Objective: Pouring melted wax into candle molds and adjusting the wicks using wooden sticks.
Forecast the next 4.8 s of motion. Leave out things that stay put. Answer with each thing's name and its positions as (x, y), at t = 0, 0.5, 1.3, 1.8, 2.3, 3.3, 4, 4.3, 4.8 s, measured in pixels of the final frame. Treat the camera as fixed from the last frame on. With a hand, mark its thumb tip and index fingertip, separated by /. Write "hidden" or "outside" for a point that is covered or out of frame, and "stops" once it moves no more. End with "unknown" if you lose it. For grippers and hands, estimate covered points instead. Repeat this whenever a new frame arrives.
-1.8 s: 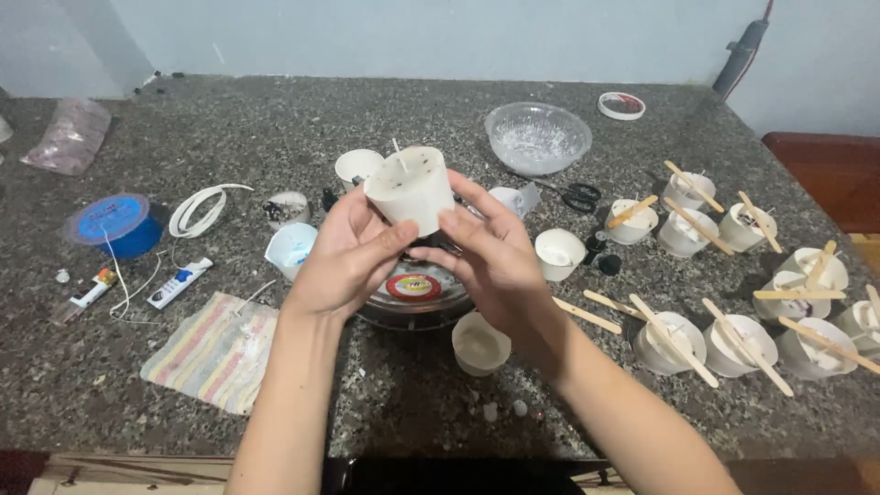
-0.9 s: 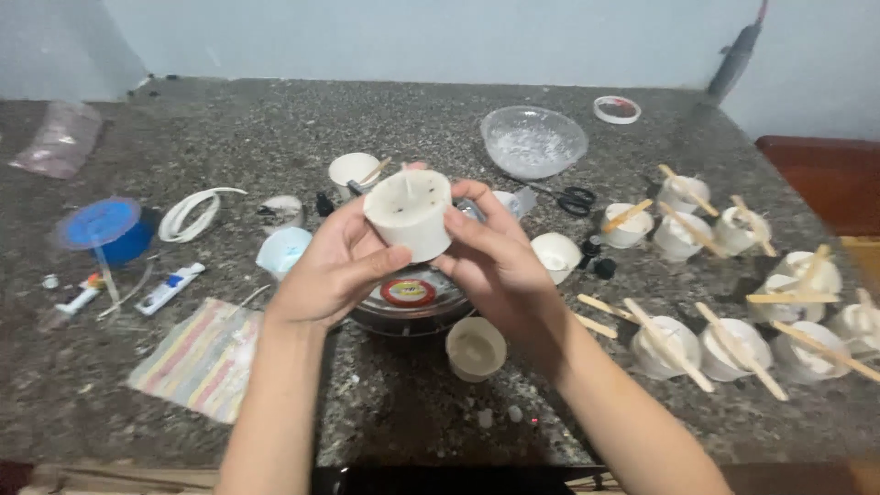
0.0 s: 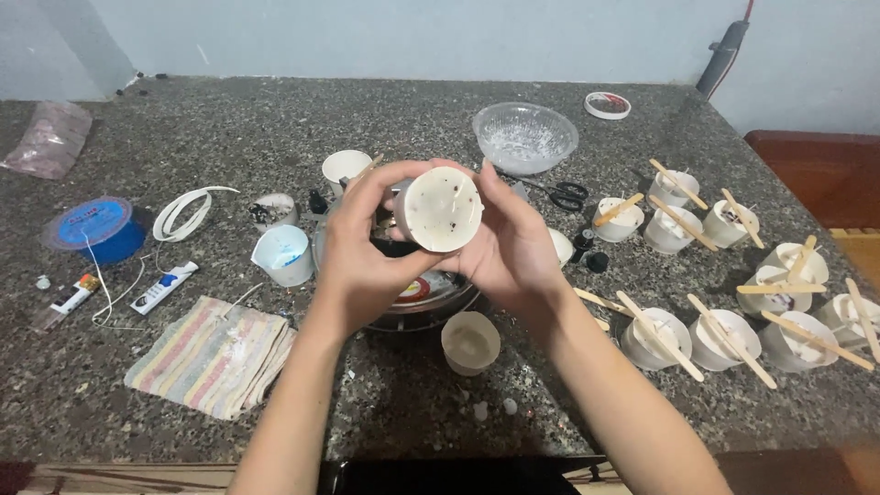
white speckled candle: (439, 209) (441, 215) (457, 217) (468, 230) (477, 201) (506, 169) (432, 196) (344, 163) (387, 181)
left hand: (456, 248)/(430, 161) (452, 250)/(436, 168) (462, 264)/(445, 177) (459, 264)/(449, 175) (449, 244)/(421, 162) (317, 175)/(309, 165) (469, 229)/(434, 172) (391, 186)/(343, 142) (437, 207)/(368, 155)
right hand: (490, 166)/(427, 158) (487, 173)/(428, 165) (485, 173)/(426, 186) (487, 168)/(451, 188) (506, 156)/(460, 169) (469, 187)/(484, 149) (401, 251)/(429, 149) (557, 138)/(529, 139) (524, 187)/(523, 168)

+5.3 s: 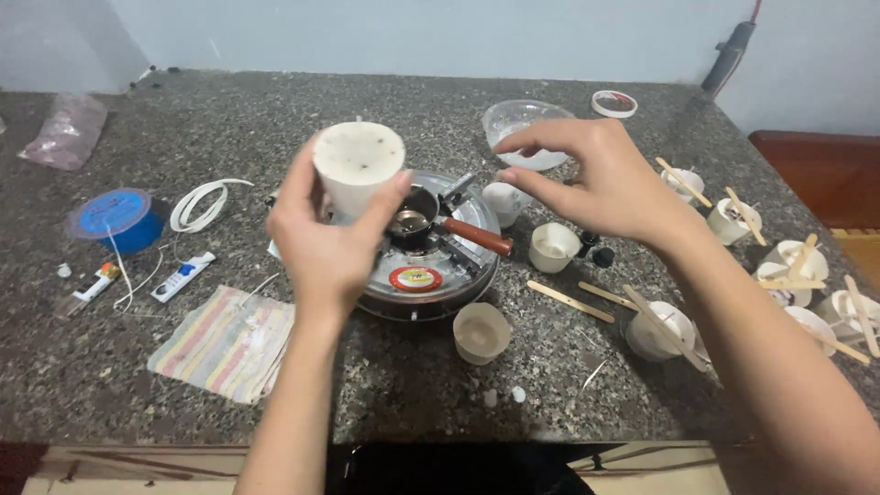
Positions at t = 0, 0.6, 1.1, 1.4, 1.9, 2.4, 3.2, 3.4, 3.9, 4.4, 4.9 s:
white speckled candle: (359, 166) (427, 199) (420, 204) (419, 204) (420, 204) (418, 202) (420, 200) (422, 200) (423, 200) (432, 208) (437, 219)
left hand: (414, 186)/(336, 137) (465, 236)/(412, 152) (468, 248)/(407, 159) (467, 245)/(405, 159) (470, 246)/(404, 158) (466, 242)/(404, 159) (462, 237)/(406, 160) (461, 237)/(408, 160) (461, 234)/(410, 163) (460, 243)/(423, 172) (464, 258)/(433, 179)
right hand: (509, 173)/(491, 151) (502, 164)/(459, 166) (471, 212)/(451, 167) (465, 217)/(450, 166) (468, 211)/(451, 165) (466, 203)/(446, 165) (461, 193)/(437, 163) (462, 191)/(438, 166) (461, 187)/(438, 167) (463, 188)/(445, 173) (463, 194)/(444, 177)

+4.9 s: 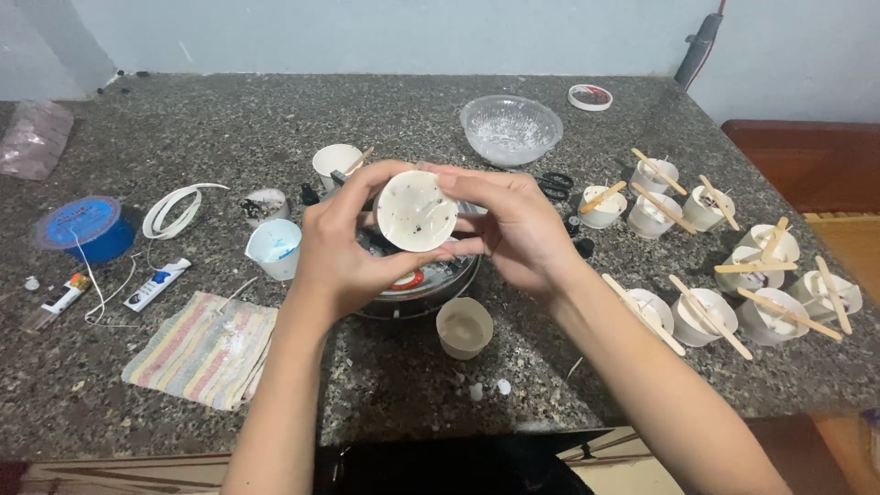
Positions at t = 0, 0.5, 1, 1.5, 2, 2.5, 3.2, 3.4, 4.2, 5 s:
white speckled candle: (415, 212) (413, 213) (347, 181) (299, 168) (335, 176) (380, 191) (398, 203) (397, 204) (406, 211) (395, 184)
left hand: (444, 250)/(409, 172) (443, 261)/(414, 176) (390, 213)/(337, 152) (343, 177)/(287, 143) (377, 207)/(326, 145) (404, 231)/(373, 143) (415, 244)/(396, 156) (414, 244)/(395, 158) (421, 256)/(408, 163) (424, 215)/(374, 152)
right hand: (440, 186)/(421, 170) (434, 185)/(417, 174) (402, 171)/(399, 163) (391, 189)/(376, 192) (380, 147)/(369, 133) (421, 178)/(392, 154) (431, 181)/(412, 165) (426, 182)/(410, 167) (421, 182)/(408, 172) (418, 165)/(404, 152)

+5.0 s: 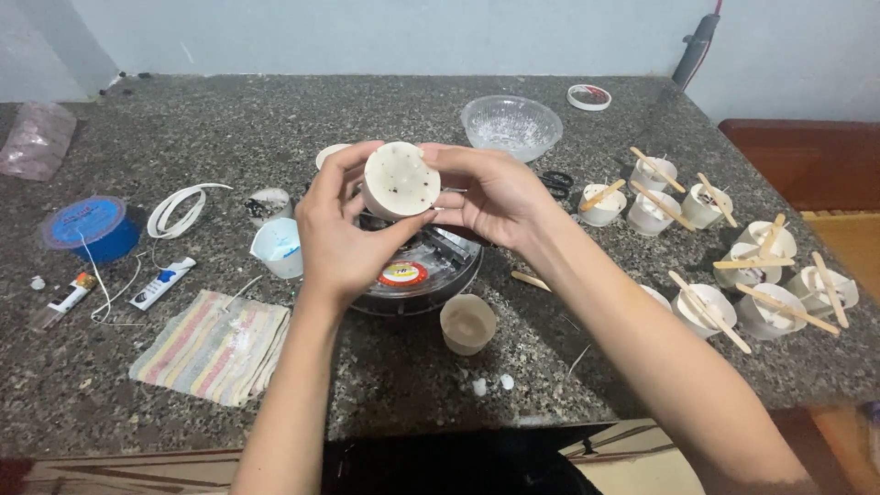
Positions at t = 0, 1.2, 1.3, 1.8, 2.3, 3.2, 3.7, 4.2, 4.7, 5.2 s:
white speckled candle: (400, 182) (410, 205) (405, 203) (405, 181) (402, 189) (410, 207) (406, 185) (410, 193) (409, 205) (417, 216)
left hand: (429, 212)/(381, 150) (428, 250)/(407, 166) (421, 247)/(402, 160) (445, 222)/(384, 145) (438, 239)/(393, 150) (433, 263)/(411, 166) (432, 224)/(387, 155) (426, 242)/(395, 157) (421, 253)/(400, 167) (421, 265)/(410, 179)
right hand: (423, 163)/(409, 151) (426, 177)/(415, 172) (422, 176)/(411, 170) (435, 157)/(426, 152) (432, 164)/(418, 161) (431, 179)/(419, 174) (431, 163)/(424, 157) (434, 170)/(424, 164) (432, 177)/(421, 171) (425, 187)/(415, 180)

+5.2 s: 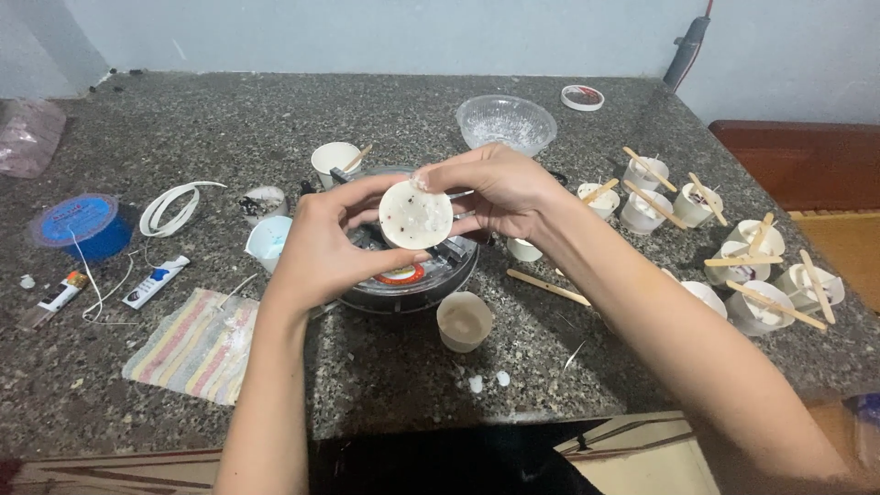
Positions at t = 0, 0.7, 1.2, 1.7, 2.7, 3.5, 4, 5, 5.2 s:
white speckled candle: (415, 214) (399, 194) (385, 189) (367, 185) (362, 156) (356, 151) (325, 140) (208, 243) (208, 243)
left hand: (420, 263)/(409, 178) (417, 234)/(393, 160) (405, 218)/(380, 154) (387, 208)/(361, 152) (333, 185)/(374, 143) (363, 188)/(362, 117) (348, 173)/(313, 112) (211, 232)/(136, 183) (333, 102)/(419, 95)
right hand: (423, 186)/(414, 178) (416, 176)/(402, 176) (414, 156)/(383, 149) (393, 140)/(382, 163) (390, 162)/(391, 134) (373, 142)/(416, 142) (398, 197)/(416, 193) (445, 134)/(423, 116) (382, 160)/(384, 56)

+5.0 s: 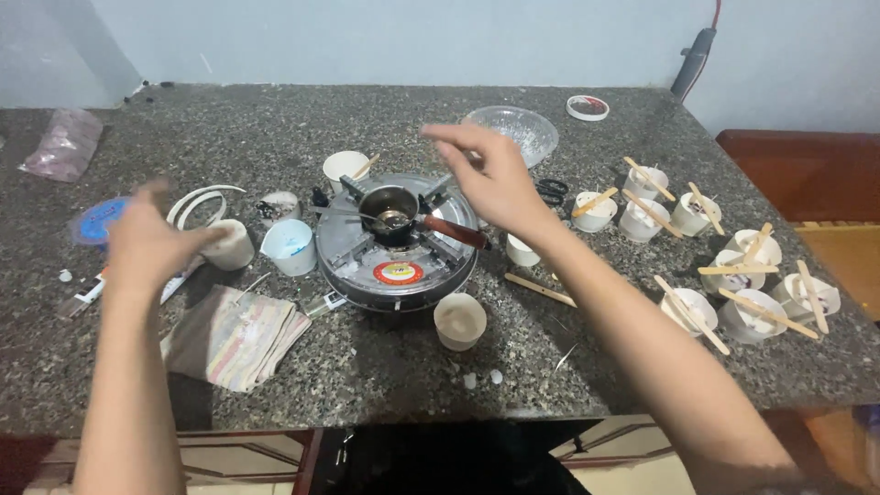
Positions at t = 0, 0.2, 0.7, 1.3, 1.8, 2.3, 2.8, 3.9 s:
small metal spoon: (364, 214) (364, 214) (364, 214) (371, 197) (376, 196) (386, 209) (377, 209) (363, 207)
left hand: (229, 232)/(166, 187) (334, 120)/(412, 113) (299, 105)/(246, 65) (353, 189)/(358, 183) (353, 169)/(372, 184) (366, 185)/(385, 212) (360, 186)/(373, 216) (336, 175)/(360, 207)
right hand: (440, 145)/(420, 129) (375, 171)/(379, 80) (490, 121)/(518, 48) (448, 234)/(472, 240) (452, 225)/(472, 237) (457, 231)/(470, 233) (458, 227)/(464, 222) (454, 232)/(452, 224)

